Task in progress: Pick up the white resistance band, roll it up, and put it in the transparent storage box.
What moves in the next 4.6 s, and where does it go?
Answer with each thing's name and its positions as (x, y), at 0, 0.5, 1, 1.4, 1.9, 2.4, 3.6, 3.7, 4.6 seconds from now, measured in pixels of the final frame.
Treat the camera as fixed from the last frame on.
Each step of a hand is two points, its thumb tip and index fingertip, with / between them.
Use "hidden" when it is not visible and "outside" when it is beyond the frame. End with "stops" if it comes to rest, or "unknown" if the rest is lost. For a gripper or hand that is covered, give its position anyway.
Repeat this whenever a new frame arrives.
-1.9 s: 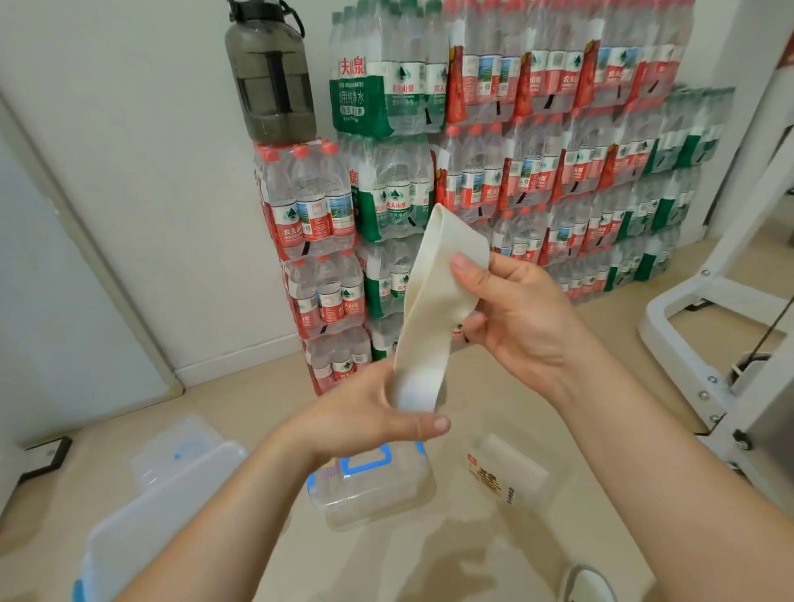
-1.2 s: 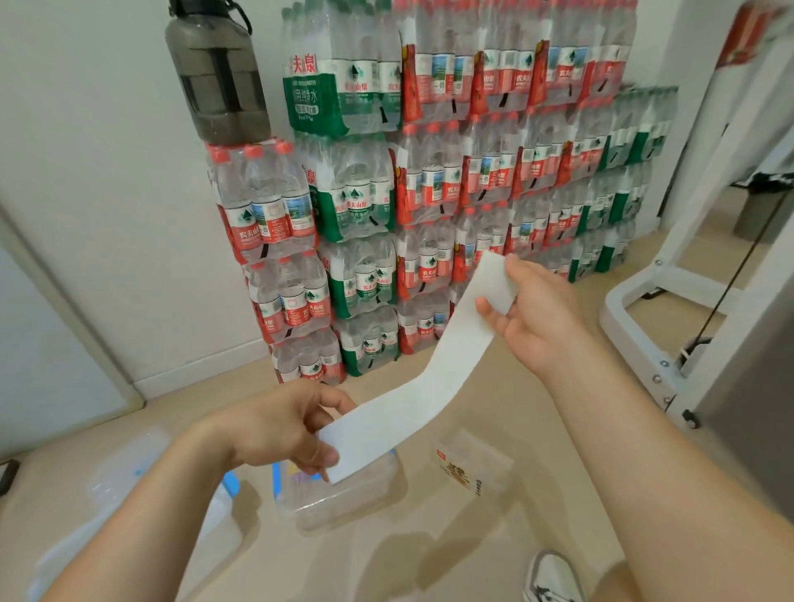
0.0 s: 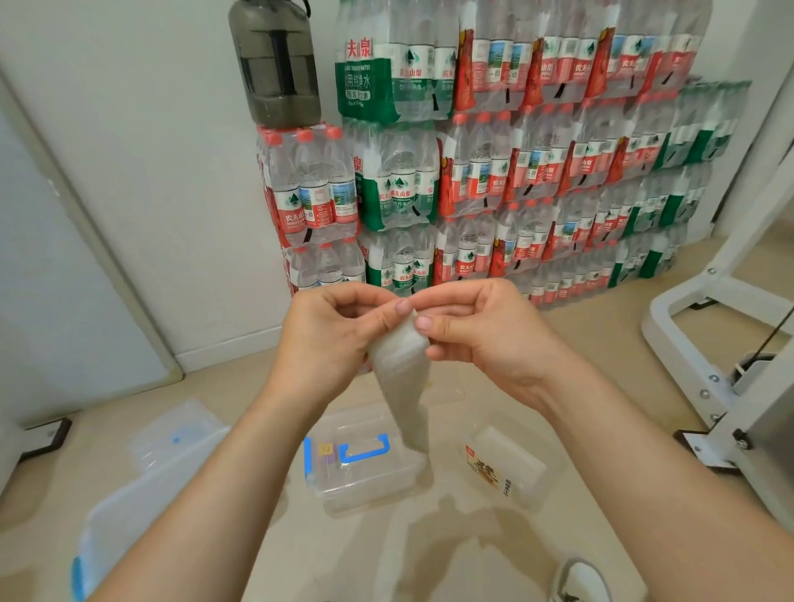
white resistance band: (403, 372) (421, 405) (403, 366) (417, 413) (409, 380) (421, 412) (415, 379) (418, 391) (409, 400)
left hand: (412, 299)/(409, 306) (393, 294)/(397, 291) (397, 297)/(399, 294) (390, 302)/(396, 295) (394, 312)/(394, 316) (401, 320)/(408, 319) (399, 318)/(409, 310) (398, 320)/(410, 312) (394, 307)/(404, 308)
right hand: (412, 326)/(402, 308) (427, 298)/(419, 289) (416, 299)/(404, 296) (411, 306)/(409, 299) (414, 308)/(405, 302) (410, 312)/(405, 312) (414, 318)/(401, 309) (414, 321)/(401, 310) (419, 316)/(406, 306)

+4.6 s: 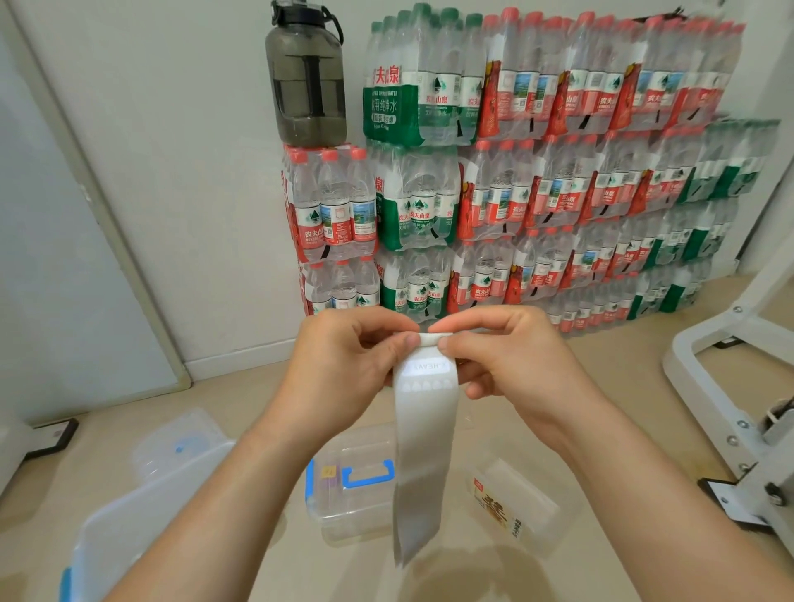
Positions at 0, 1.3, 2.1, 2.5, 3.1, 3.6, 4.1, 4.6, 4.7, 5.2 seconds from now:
white resistance band: (424, 434) (415, 417) (439, 441) (457, 429) (420, 430) (415, 427) (416, 421) (425, 406) (422, 408) (408, 410)
left hand: (413, 334)/(424, 336) (417, 349)/(428, 338) (445, 465)/(461, 390) (421, 411)/(433, 341) (413, 352)/(426, 348) (412, 348)/(424, 337) (421, 338)/(424, 330) (413, 336)/(418, 322) (410, 337)/(418, 326) (406, 340)/(414, 321)
right hand: (438, 345)/(425, 334) (425, 346)/(423, 325) (431, 398)/(425, 355) (437, 362)/(430, 344) (425, 362)/(427, 352) (426, 346)/(416, 338) (426, 350)/(421, 336) (437, 350)/(425, 335) (434, 357)/(426, 334) (418, 342)/(415, 328)

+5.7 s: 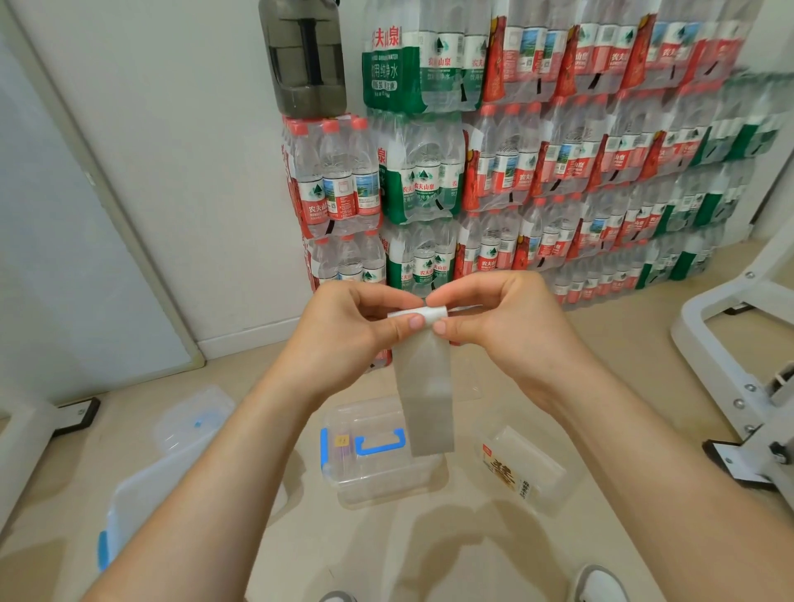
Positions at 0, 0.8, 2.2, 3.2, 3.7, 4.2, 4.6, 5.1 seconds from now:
white resistance band: (424, 376) (428, 363) (427, 362) (420, 356) (421, 351) (442, 343) (434, 371) (434, 360)
left hand: (427, 314)/(432, 303) (427, 309)/(426, 293) (420, 303)/(419, 275) (423, 303)/(426, 291) (419, 310)/(419, 288) (443, 378)/(468, 296) (431, 408)/(461, 327) (427, 399)/(454, 328)
right hand: (431, 329)/(425, 302) (433, 302)/(419, 297) (444, 294)/(445, 271) (434, 315)/(428, 292) (424, 305)/(418, 289) (447, 317)/(436, 278) (426, 329)/(417, 313) (440, 335)/(421, 293)

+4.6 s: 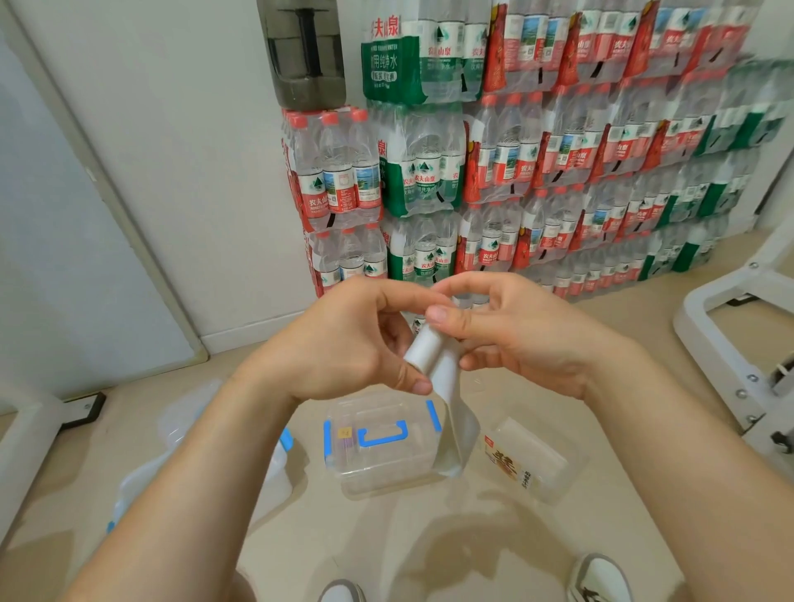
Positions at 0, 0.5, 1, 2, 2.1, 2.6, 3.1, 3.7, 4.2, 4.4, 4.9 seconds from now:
white resistance band: (434, 360) (434, 348) (437, 357) (429, 357) (430, 353) (412, 350) (429, 316) (440, 341) (438, 310) (440, 315) (441, 333)
left hand: (432, 396)/(461, 317) (428, 387)/(454, 317) (418, 373)/(443, 295) (432, 302)/(435, 298) (431, 312)/(432, 303) (430, 322)/(416, 267) (424, 296)/(413, 292) (443, 332)/(444, 298) (444, 301)/(442, 274) (452, 306)/(444, 270) (450, 374)/(474, 288)
right hand: (427, 318)/(418, 303) (440, 323)/(421, 283) (431, 328)/(424, 301) (434, 316)/(436, 297) (433, 325)/(435, 300) (432, 332)/(434, 307) (445, 306)/(438, 269) (443, 323)/(427, 287) (442, 308)/(421, 280) (446, 289)/(422, 278) (441, 314)/(404, 297)

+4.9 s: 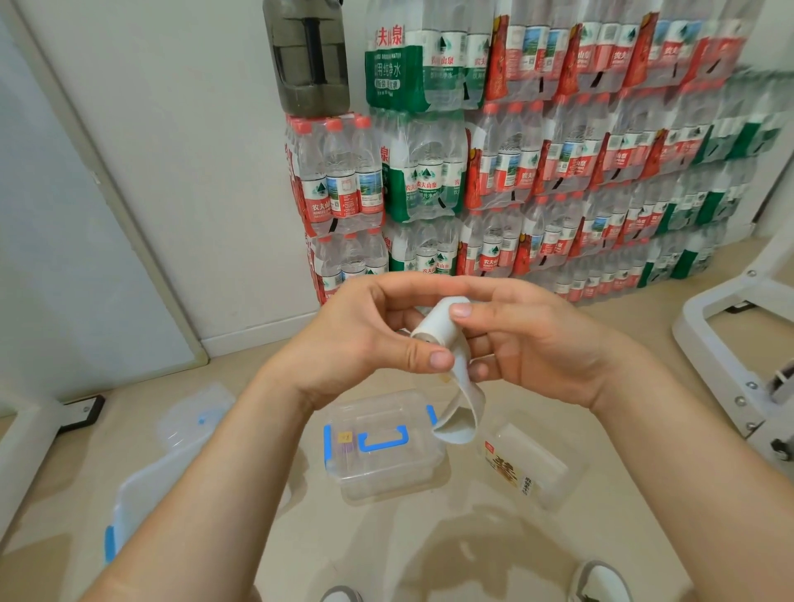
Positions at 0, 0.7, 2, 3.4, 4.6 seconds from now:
white resistance band: (447, 338) (443, 340) (434, 312) (433, 324) (442, 309)
left hand: (456, 378)/(479, 293) (449, 376)/(477, 285) (466, 356)/(458, 278) (423, 374)/(444, 289) (458, 362)/(449, 282)
right hand: (447, 319)/(410, 302) (436, 302)/(415, 299) (446, 289)/(436, 295) (456, 333)/(487, 312) (458, 306)/(468, 292)

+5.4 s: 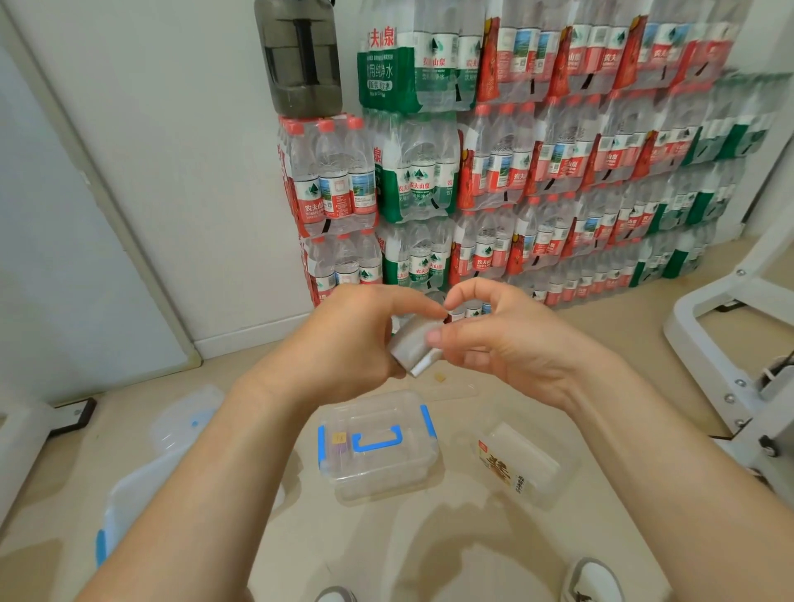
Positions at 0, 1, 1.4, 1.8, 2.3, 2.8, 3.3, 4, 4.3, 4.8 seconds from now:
white resistance band: (417, 344) (437, 326) (449, 292) (567, 346) outside outside (543, 370) (511, 420) hidden hidden
left hand: (412, 363)/(454, 316) (431, 349)/(453, 288) (442, 291)/(440, 272) (531, 335)/(541, 339) outside/(789, 591) outside (557, 372)/(548, 361) (506, 418)/(517, 412) (493, 417)/(504, 419) (491, 414)/(501, 418)
right hand: (422, 343)/(437, 306) (427, 357)/(412, 291) (449, 311)/(457, 268) (594, 382)/(597, 304) outside outside/(793, 458) (571, 409)/(562, 396) (563, 457)/(563, 432) (567, 453)/(563, 427) (560, 424)/(554, 403)

